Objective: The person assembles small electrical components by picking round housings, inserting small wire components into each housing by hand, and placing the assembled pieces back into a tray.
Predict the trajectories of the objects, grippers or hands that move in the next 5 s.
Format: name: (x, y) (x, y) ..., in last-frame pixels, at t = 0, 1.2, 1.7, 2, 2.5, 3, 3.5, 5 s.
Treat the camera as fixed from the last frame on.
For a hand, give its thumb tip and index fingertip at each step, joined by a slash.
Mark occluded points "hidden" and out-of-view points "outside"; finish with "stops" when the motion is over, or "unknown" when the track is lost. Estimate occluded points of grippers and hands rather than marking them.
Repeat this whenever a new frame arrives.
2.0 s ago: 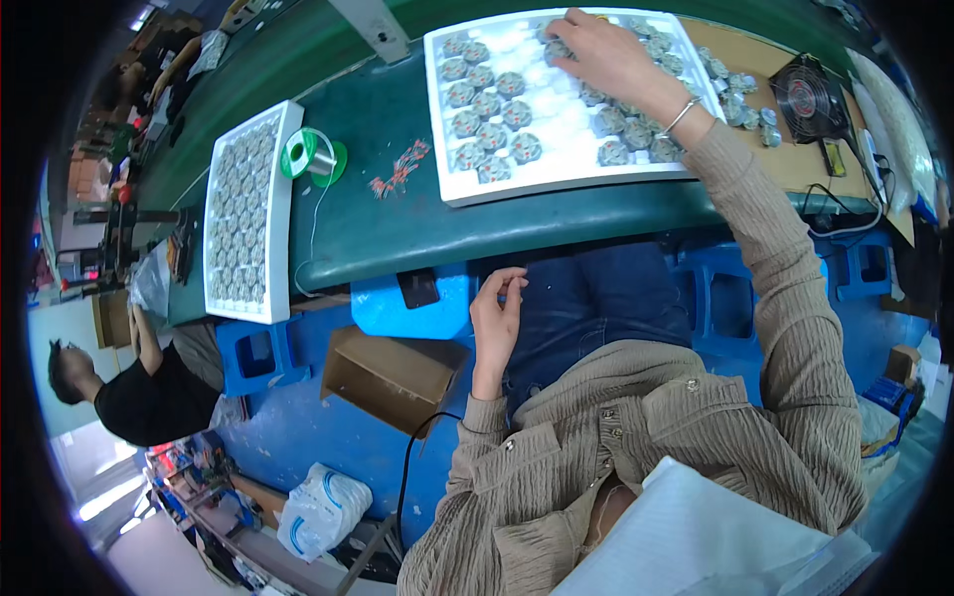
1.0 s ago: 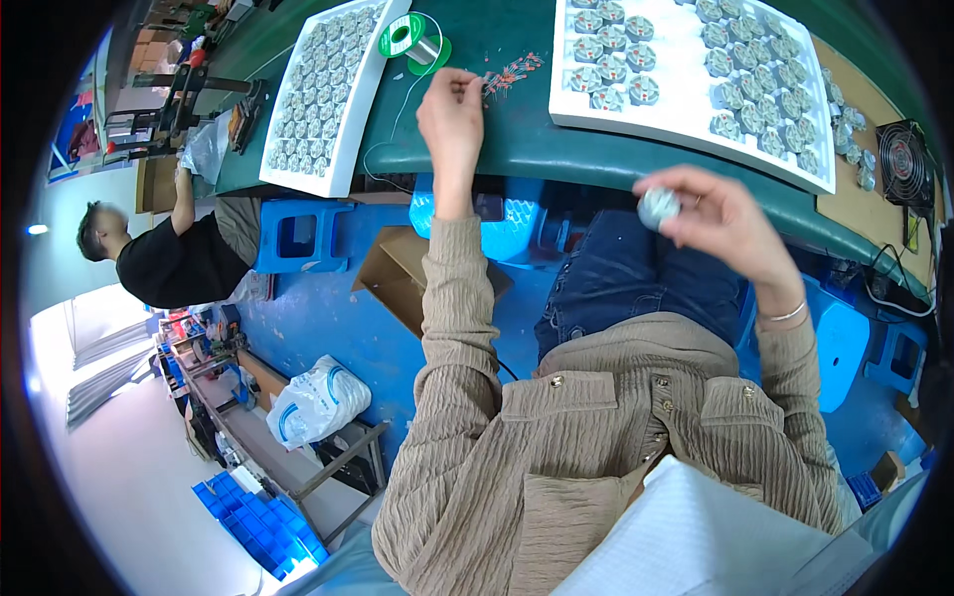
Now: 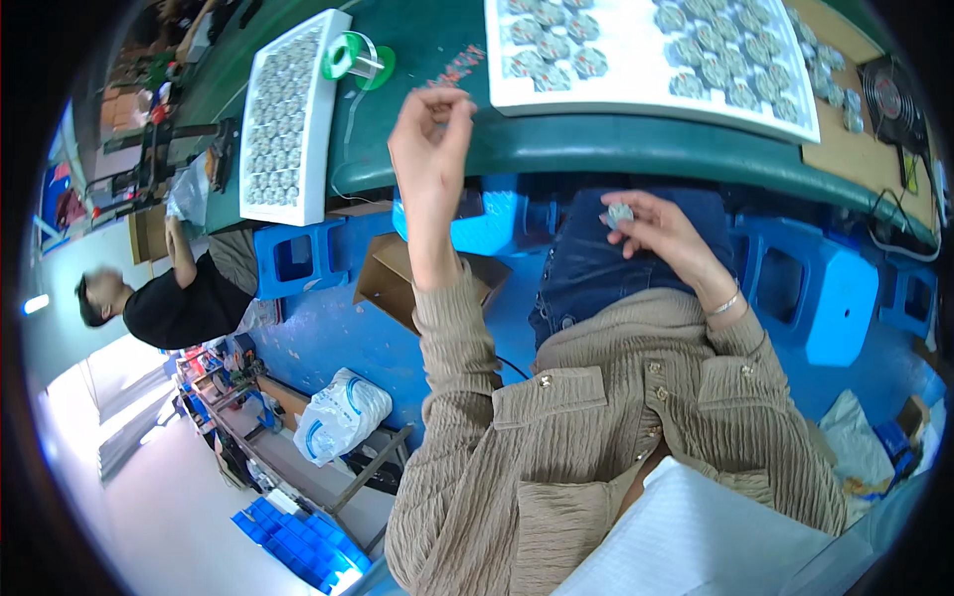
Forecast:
small red-sleeved wire component: (468, 103) (583, 207) (586, 208) (585, 206) (591, 204) (592, 204) (593, 205) (600, 207)
left hand: (467, 109)/(469, 102) (579, 207)/(578, 201) (579, 207)/(579, 202) (577, 203)/(577, 198) (588, 207)/(586, 202) unknown
right hand: (619, 225)/(603, 204) (603, 225)/(600, 201) (601, 229)/(600, 196) (598, 234)/(593, 205) (598, 236)/(593, 204) (598, 237)/(595, 209) (600, 237)/(596, 210) (608, 215)/(602, 206)

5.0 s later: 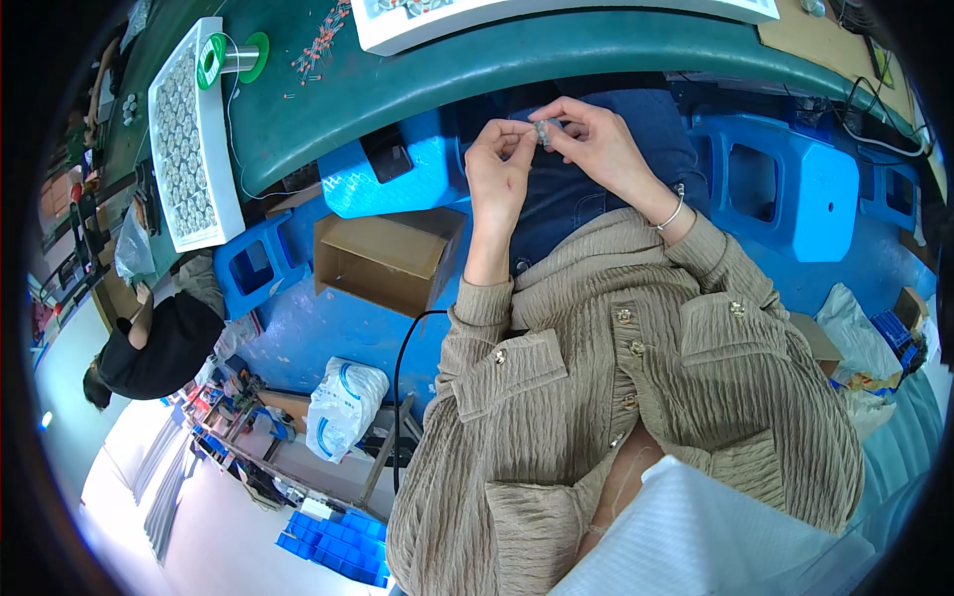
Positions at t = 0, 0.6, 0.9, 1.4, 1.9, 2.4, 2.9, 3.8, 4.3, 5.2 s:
round grey housing: (541, 133) (545, 130) (547, 137) (553, 139) (517, 43) outside outside outside outside hidden
round grey housing: hidden hidden hidden hidden hidden outside outside (510, 25) (548, 128) (565, 136)
left hand: (533, 136)/(532, 131) (533, 139)/(533, 133) (534, 146)/(537, 139) (540, 152)/(544, 138) (515, 132)/(520, 115) (531, 144)/(538, 127) (518, 137)/(525, 120) (286, 115)/(285, 110) (338, 117)/(332, 121) (525, 140)/(524, 128)
right hand: (546, 135)/(537, 126) (548, 129)/(537, 122) (548, 130)/(533, 124) (551, 129)/(539, 132) (544, 74)/(509, 33) outside outside (562, 48)/(537, 5) (563, 148)/(544, 120) (544, 147)/(542, 143)

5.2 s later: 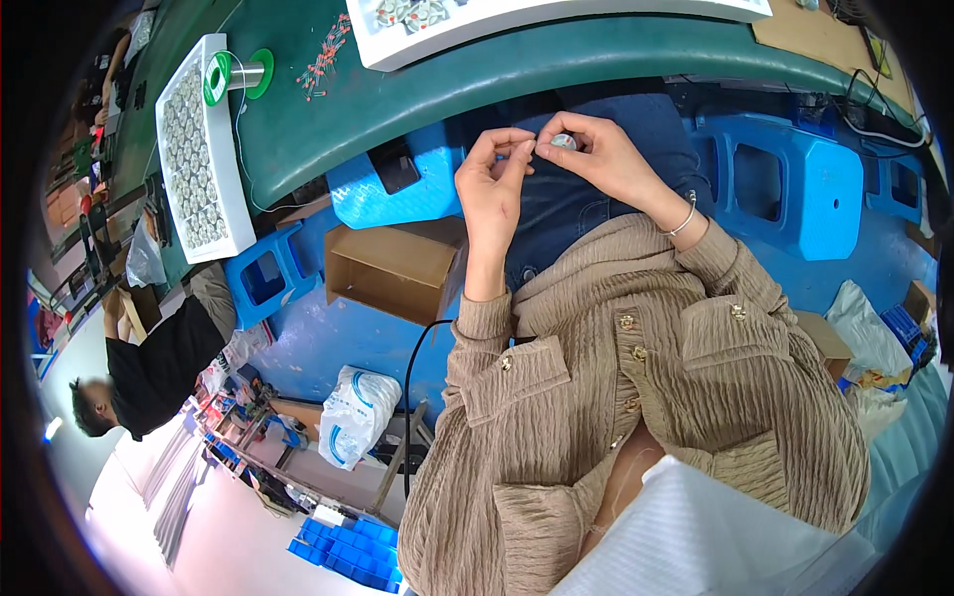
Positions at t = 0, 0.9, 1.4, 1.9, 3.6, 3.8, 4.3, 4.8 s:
round grey housing: (563, 143) (538, 150) (536, 148) (537, 148) (548, 145) stops
right hand: (546, 154)/(544, 150) (541, 169)/(529, 138) (543, 168)/(531, 140) (544, 169)/(535, 141) (552, 143)/(546, 135) unknown

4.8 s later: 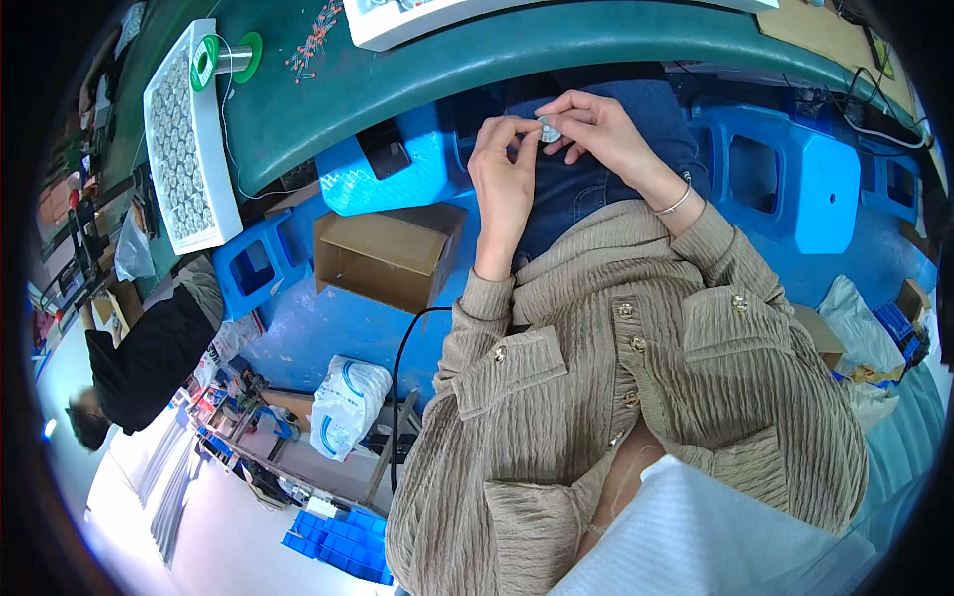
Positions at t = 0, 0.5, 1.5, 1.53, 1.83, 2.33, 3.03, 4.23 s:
round grey housing: (549, 131) (549, 128) outside outside outside outside outside outside
left hand: (535, 136)/(535, 129) (539, 143)/(542, 133) (534, 133)/(541, 119) (533, 134)/(541, 119) (519, 136)/(523, 123) (522, 137)/(527, 123) (516, 140)/(521, 126) (419, 148)/(427, 138)
right hand: (547, 123)/(539, 119) (550, 121)/(538, 118) outside outside outside outside outside outside

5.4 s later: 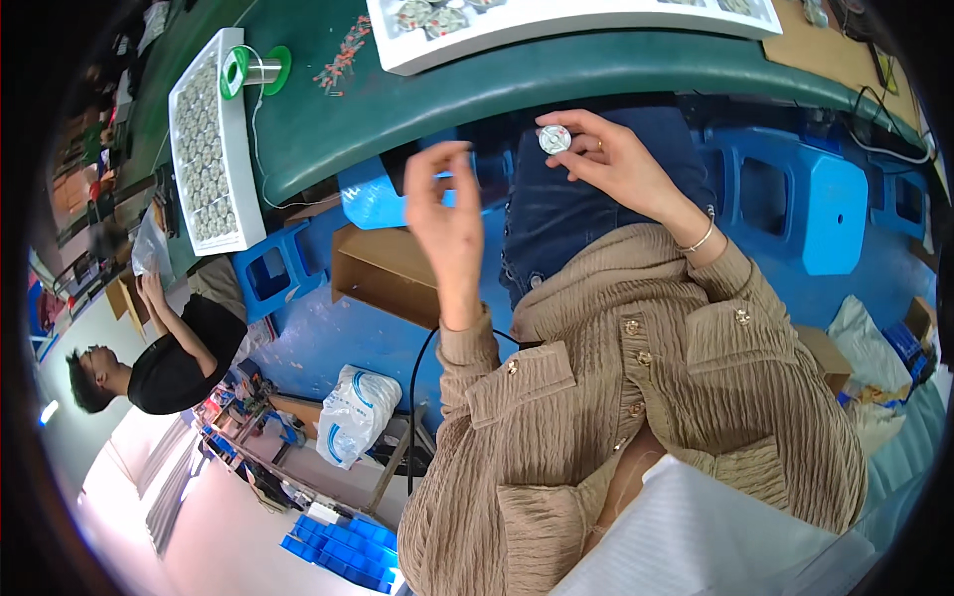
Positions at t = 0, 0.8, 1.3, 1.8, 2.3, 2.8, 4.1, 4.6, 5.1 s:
round grey housing: (555, 139) (576, 157) (553, 155) (551, 163) (552, 164) (550, 162) (560, 159) stops
left hand: (463, 161)/(463, 149) (540, 162)/(541, 150) (527, 156)/(527, 152) (530, 153)/(528, 150) (534, 154)/(533, 150) (530, 153)/(530, 151) (548, 160)/(548, 160) stops
right hand: (565, 166)/(543, 131) (564, 166)/(560, 158) (557, 178)/(545, 143) (556, 189)/(546, 160) (554, 184)/(547, 156) (554, 181)/(545, 154) (562, 159)/(555, 153) stops

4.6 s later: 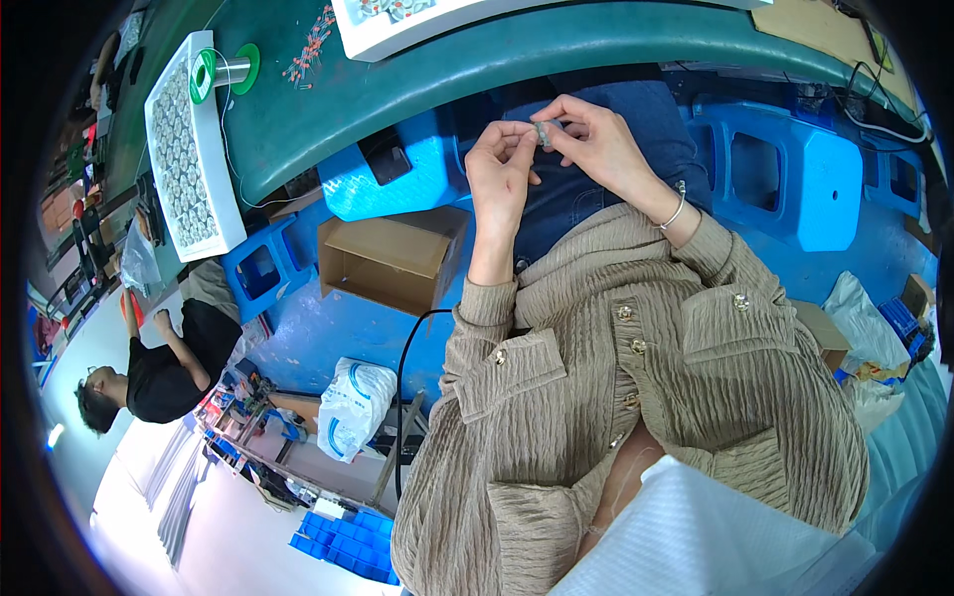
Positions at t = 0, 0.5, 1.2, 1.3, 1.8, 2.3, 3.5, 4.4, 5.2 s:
round grey housing: (543, 134) (545, 134) (541, 132) (540, 133) (547, 137) (549, 134) outside stops
round grey housing: hidden hidden hidden hidden hidden hidden hidden outside (578, 5)
left hand: (534, 135)/(534, 132) (536, 138)/(535, 135) (534, 134)/(532, 130) (534, 134)/(534, 131) (537, 145)/(539, 136) (539, 148)/(545, 136) (516, 131)/(521, 115) (515, 132)/(521, 119) (308, 100)/(306, 94)
right hand: (547, 136)/(541, 130) (546, 131)/(536, 125) (547, 133)/(541, 127) (547, 134)/(540, 127) (546, 129)/(537, 126) (549, 127)/(539, 127) outside outside (588, 32)/outside

